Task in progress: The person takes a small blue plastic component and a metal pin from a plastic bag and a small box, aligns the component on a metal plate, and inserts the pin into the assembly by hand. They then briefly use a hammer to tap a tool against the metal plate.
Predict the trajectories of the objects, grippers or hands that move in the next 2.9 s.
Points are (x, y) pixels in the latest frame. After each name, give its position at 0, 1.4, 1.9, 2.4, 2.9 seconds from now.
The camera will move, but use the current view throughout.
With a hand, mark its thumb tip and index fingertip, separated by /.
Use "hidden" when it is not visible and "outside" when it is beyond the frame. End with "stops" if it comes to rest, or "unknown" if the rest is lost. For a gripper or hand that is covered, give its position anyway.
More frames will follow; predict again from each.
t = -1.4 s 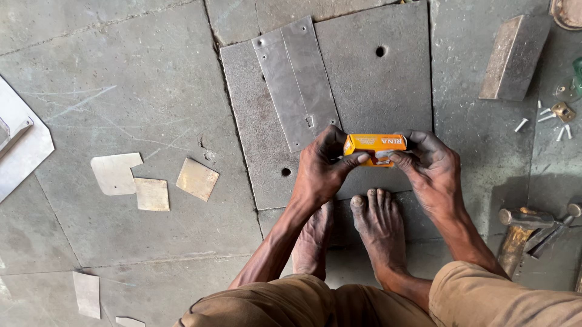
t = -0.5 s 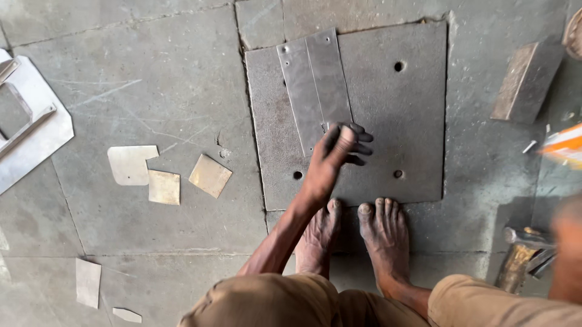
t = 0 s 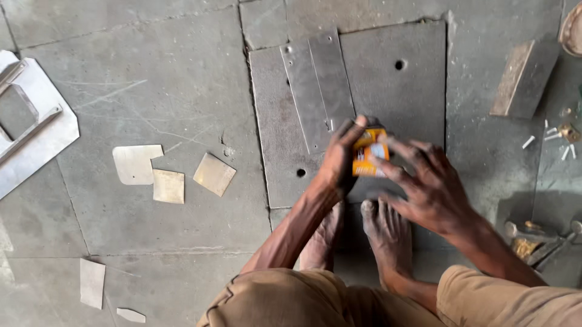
orange cardboard box: (369, 153) (482, 150) stops
clear plastic bag: hidden (405, 133) hidden (564, 57) (423, 27)
dark blue lock body: hidden (390, 135) (417, 122) (410, 109) (392, 138)
metal keys on a string: hidden hidden (449, 134) (448, 139) (436, 98)
left hand: (359, 127)/(372, 131) (384, 137)/(374, 105) (480, 74)/(461, 70) (343, 74)/(338, 43) (336, 70)/(337, 46)
right hand: (381, 195)/(390, 158) (430, 123)/(396, 120) (459, 90)/(421, 87) (418, 101)/(404, 89) (423, 105)/(423, 86)

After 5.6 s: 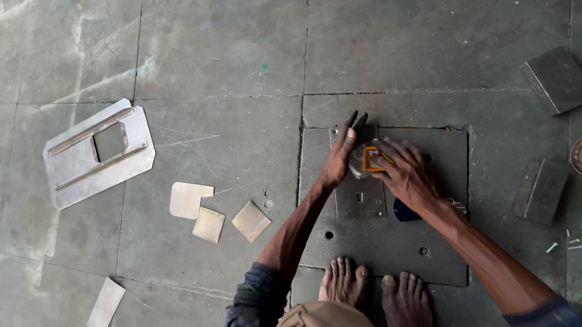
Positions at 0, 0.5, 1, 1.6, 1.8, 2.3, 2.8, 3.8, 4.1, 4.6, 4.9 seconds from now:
orange cardboard box: (376, 159) (395, 149) stops
dark blue lock body: (406, 210) (411, 176) (411, 130) (282, 147) (305, 234) hidden hidden hidden hidden (440, 98) (480, 114)
metal keys on a string: (457, 207) (467, 171) (486, 102) hidden hidden hidden hidden hidden hidden (523, 143) (485, 65)
left hand: (354, 133)/(355, 112) (401, 199)/(403, 164) (399, 148)/(423, 97) outside/(335, 18) unknown
right hand: (374, 173)/(373, 149) (418, 188)/(423, 169) (466, 115)/(460, 82) unknown

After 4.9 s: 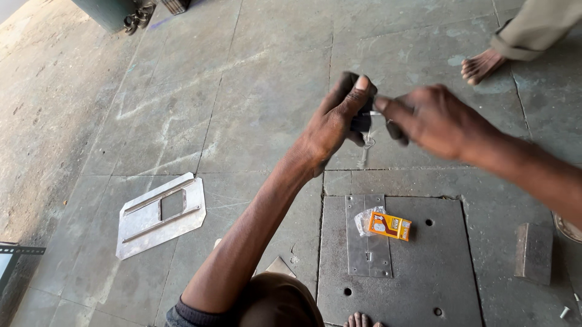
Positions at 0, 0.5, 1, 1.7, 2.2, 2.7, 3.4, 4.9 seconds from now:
dark blue lock body: (361, 116) (355, 110) (350, 105) (357, 113) (342, 103) (341, 101) (349, 106) (361, 105)
metal keys on a string: (373, 118) (381, 109) (415, 71) (391, 113) (408, 83) (393, 110) (379, 116) (376, 138)
left hand: (361, 80)/(372, 97) (361, 92)/(364, 85) (351, 83)/(355, 82) (368, 86)/(367, 101) (309, 65)/(349, 84) (307, 66)/(350, 85) (330, 80)/(354, 93) (344, 80)/(367, 88)
right hand: (374, 119)/(399, 137) (380, 94)/(377, 120) (426, 56)/(415, 79) (391, 105)/(392, 98) (416, 81)/(421, 88) (396, 111)/(379, 102) (392, 118)/(377, 106) (387, 132)/(385, 120)

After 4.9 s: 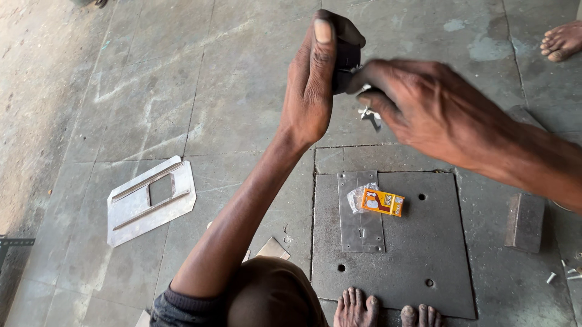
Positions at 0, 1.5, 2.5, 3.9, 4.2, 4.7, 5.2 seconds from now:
dark blue lock body: (346, 66) (355, 76) hidden (359, 100) (365, 106) (362, 88) (404, 146)
metal keys on a string: (367, 104) (390, 82) (387, 126) (387, 114) (393, 111) (394, 95) (399, 204)
left hand: (321, 36)/(354, 46) (339, 47)/(370, 55) (373, 76)/(394, 80) (345, 46)/(379, 86) (382, 73)/(390, 82) (367, 70)/(375, 66) (404, 141)/(410, 134)
right hand: (379, 97)/(377, 83) (393, 71)/(429, 98) (385, 107)/(406, 117) (406, 114)/(412, 103) (391, 105)/(403, 125) (414, 87)/(414, 102) (417, 198)/(412, 157)

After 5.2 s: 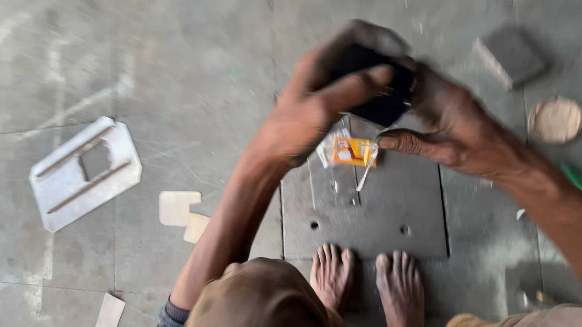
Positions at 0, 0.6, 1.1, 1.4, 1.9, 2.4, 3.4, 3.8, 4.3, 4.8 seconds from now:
dark blue lock body: (375, 86) (350, 187) (355, 185) (358, 184) (364, 182) stops
metal keys on a string: (371, 159) (392, 218) (389, 226) (391, 227) (381, 216) (380, 221) (407, 199) (407, 199) (406, 202) (401, 205)
left hand: (375, 77)/(383, 64) (344, 206)/(345, 205) (371, 230)/(371, 217) (373, 225)/(373, 220) (373, 218)/(371, 218) (370, 214)/(368, 213) (382, 195)/(378, 191) (380, 195)/(375, 189) (379, 197)/(376, 192) (375, 200)/(371, 195)
right hand: (393, 149)/(387, 93) (413, 226)/(418, 223) (403, 233)/(404, 236) (401, 232)/(403, 235) (400, 210)/(395, 212) (385, 230)/(385, 226) (408, 212)/(412, 205) (406, 212)/(410, 205) (404, 213)/(407, 209) (401, 216)/(404, 211)

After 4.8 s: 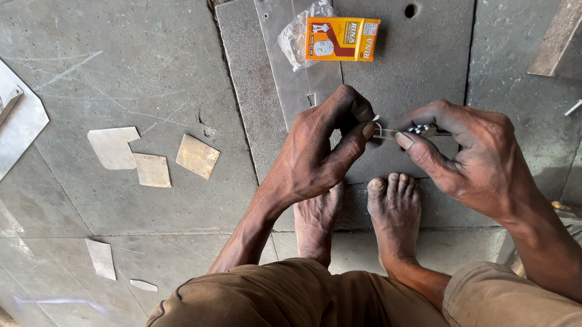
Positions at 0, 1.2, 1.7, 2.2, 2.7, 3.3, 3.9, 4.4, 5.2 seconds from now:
metal keys on a string: (407, 131) (380, 103) (362, 102) (357, 129) (371, 120) (368, 117) (366, 121) (360, 122) (365, 119)
left hand: (367, 132)/(361, 125) (344, 92)/(342, 91) (353, 108)/(354, 112) (347, 124)/(350, 126) (341, 104)/(341, 102) (337, 100)/(334, 96) (337, 98)/(334, 94) (339, 100)/(337, 97) (347, 105)/(345, 105)
right hand: (404, 142)/(409, 132) (405, 115)/(411, 106) (397, 110)/(399, 97) (368, 144)/(370, 126) (386, 127)/(392, 122) (389, 124)/(386, 109) (380, 135)/(382, 136) (384, 128)/(382, 137) (386, 129)/(382, 111)

